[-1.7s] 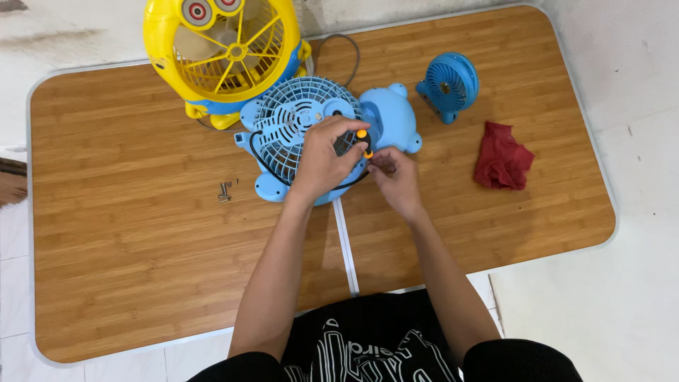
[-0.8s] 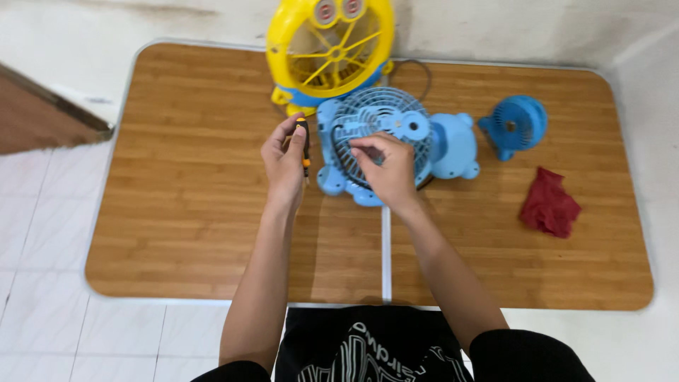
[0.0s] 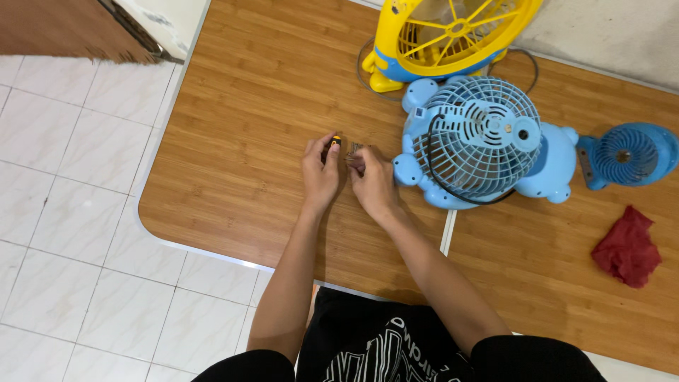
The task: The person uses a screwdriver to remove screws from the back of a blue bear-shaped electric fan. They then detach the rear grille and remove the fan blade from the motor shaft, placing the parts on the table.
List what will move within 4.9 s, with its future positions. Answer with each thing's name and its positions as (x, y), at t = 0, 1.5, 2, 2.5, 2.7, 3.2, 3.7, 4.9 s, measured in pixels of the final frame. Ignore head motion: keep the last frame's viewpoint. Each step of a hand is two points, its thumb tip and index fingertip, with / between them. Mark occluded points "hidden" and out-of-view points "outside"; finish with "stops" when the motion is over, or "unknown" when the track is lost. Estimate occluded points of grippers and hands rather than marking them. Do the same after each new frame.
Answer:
black and orange screwdriver: (331, 147) (528, 132) (619, 170) (622, 189) (618, 197) (612, 199) (605, 204) (619, 202)
left hand: (335, 145)/(334, 132) (530, 140)/(539, 114) (620, 173)/(633, 151) (618, 195)/(635, 175) (615, 203)/(635, 185) (602, 208)/(625, 195) (591, 199)/(629, 204) (623, 217)/(626, 201)
right hand: (351, 168)/(353, 157) (506, 165)/(507, 156) (576, 196)/(591, 179) (557, 206)/(573, 194) (553, 210)/(569, 198) (555, 209)/(570, 198) (564, 212)/(586, 200) (562, 210)/(587, 202)

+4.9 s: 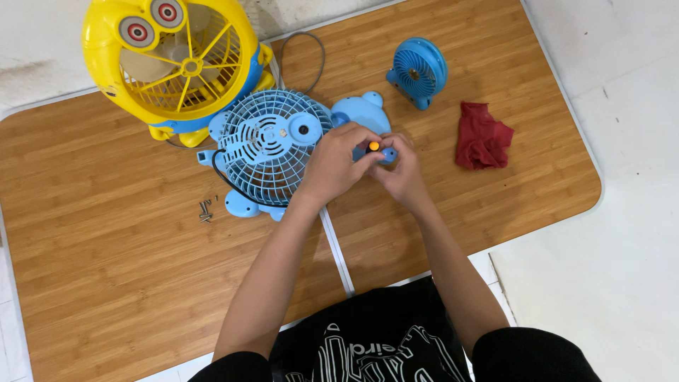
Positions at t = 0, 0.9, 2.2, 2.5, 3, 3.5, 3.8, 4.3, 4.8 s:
left hand: (383, 158)/(377, 144) (378, 155)/(369, 143) (378, 159)/(362, 142) (365, 158)/(382, 136) (376, 158)/(359, 144) (369, 156)/(377, 138) (375, 156)/(358, 140) (369, 160)/(380, 137) (362, 150)/(364, 131)

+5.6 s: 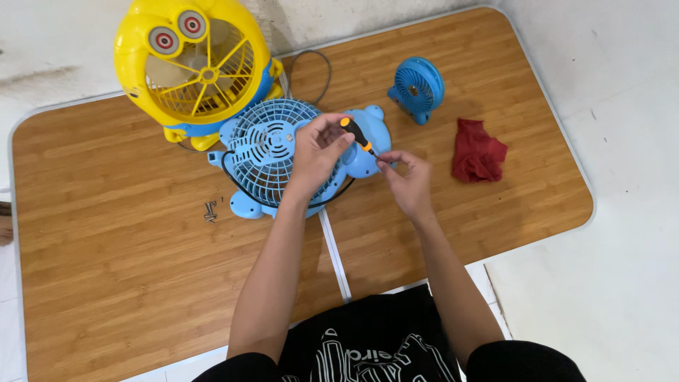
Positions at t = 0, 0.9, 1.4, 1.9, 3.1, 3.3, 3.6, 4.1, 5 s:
black and orange screwdriver: (358, 136) (154, 219) (165, 229) (157, 233) (280, 140) (351, 139) (388, 142) (389, 144) (394, 146)
small metal screw: (381, 160) (180, 230) (188, 232) (193, 227) (198, 237) stops
left hand: (352, 137)/(352, 119) (138, 221)/(131, 213) (154, 232)/(149, 227) (142, 236)/(139, 233) (285, 147)/(273, 129) (355, 147)/(349, 123) (386, 153)/(391, 134) (388, 155)/(392, 135) (392, 154)/(400, 138)
right hand: (380, 162)/(381, 157) (188, 237)/(183, 233) (195, 237)/(194, 235) (200, 232)/(202, 229) (298, 165)/(297, 149) (362, 156)/(359, 142) (381, 157)/(382, 142) (383, 161)/(384, 151) (387, 162)/(384, 147)

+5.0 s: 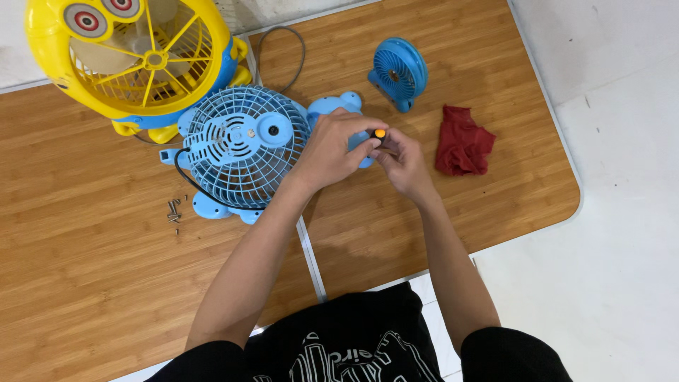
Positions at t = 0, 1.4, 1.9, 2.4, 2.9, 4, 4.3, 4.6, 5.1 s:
left hand: (376, 145)/(384, 128) (376, 141)/(384, 123) (391, 145)/(368, 133) (376, 134)/(387, 122) (392, 144)/(364, 132) (386, 137)/(373, 113) (377, 137)/(388, 119) (388, 142)/(369, 129) (381, 138)/(377, 103)

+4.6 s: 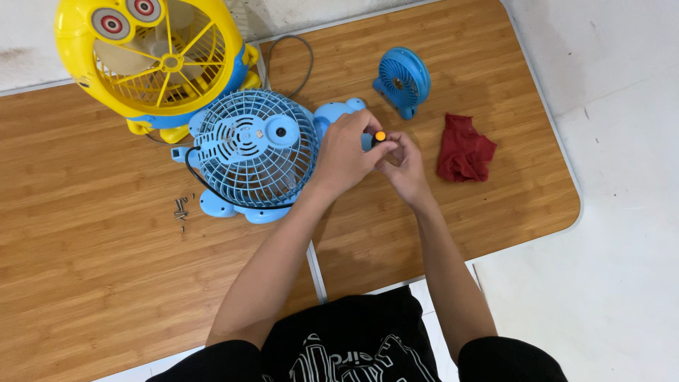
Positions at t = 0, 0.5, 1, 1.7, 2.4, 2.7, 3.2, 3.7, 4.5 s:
black and orange screwdriver: (379, 139) (382, 134) (378, 137) (378, 137) (375, 136) (370, 137) (360, 134) (361, 133) (373, 140)
left hand: (394, 146)/(375, 133) (388, 141)/(384, 108) (394, 145)/(372, 133) (391, 145)/(380, 128) (380, 145)/(382, 125) (375, 141)/(375, 123) (365, 137)/(364, 118) (366, 137)/(364, 119) (377, 145)/(380, 126)
right hand: (376, 162)/(380, 140) (381, 151)/(376, 139) (374, 161)/(377, 141) (375, 160)/(375, 140) (375, 152)/(372, 140) (374, 164)/(378, 146) (373, 162)/(378, 153) (374, 162)/(383, 157) (374, 163)/(383, 156)

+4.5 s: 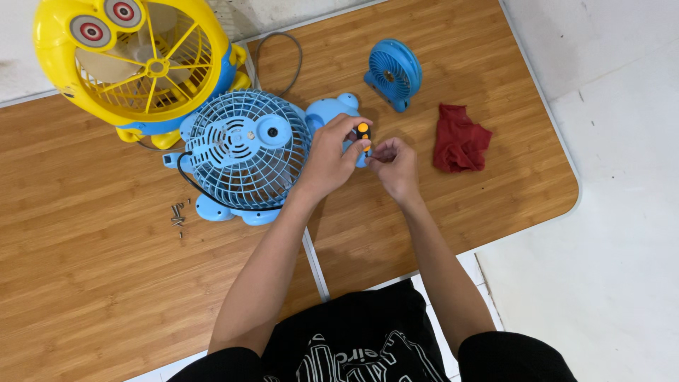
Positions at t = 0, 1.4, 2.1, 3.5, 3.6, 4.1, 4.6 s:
black and orange screwdriver: (364, 137) (362, 134) (355, 134) (180, 202) (152, 216) (138, 245) (147, 241)
small metal screw: (369, 158) (366, 156) (365, 153) (203, 179) (174, 194) hidden hidden
left hand: (368, 142)/(369, 123) (368, 139)/(359, 121) (361, 137)/(350, 122) (198, 186)/(188, 185) (168, 200)/(162, 199) (145, 241)/(137, 235) (152, 239)/(142, 234)
right hand: (367, 160)/(376, 152) (367, 161)/(372, 145) (365, 157)/(371, 149) (208, 176)/(211, 159) (184, 197)/(179, 178) (171, 241)/(149, 218) (169, 236)/(149, 211)

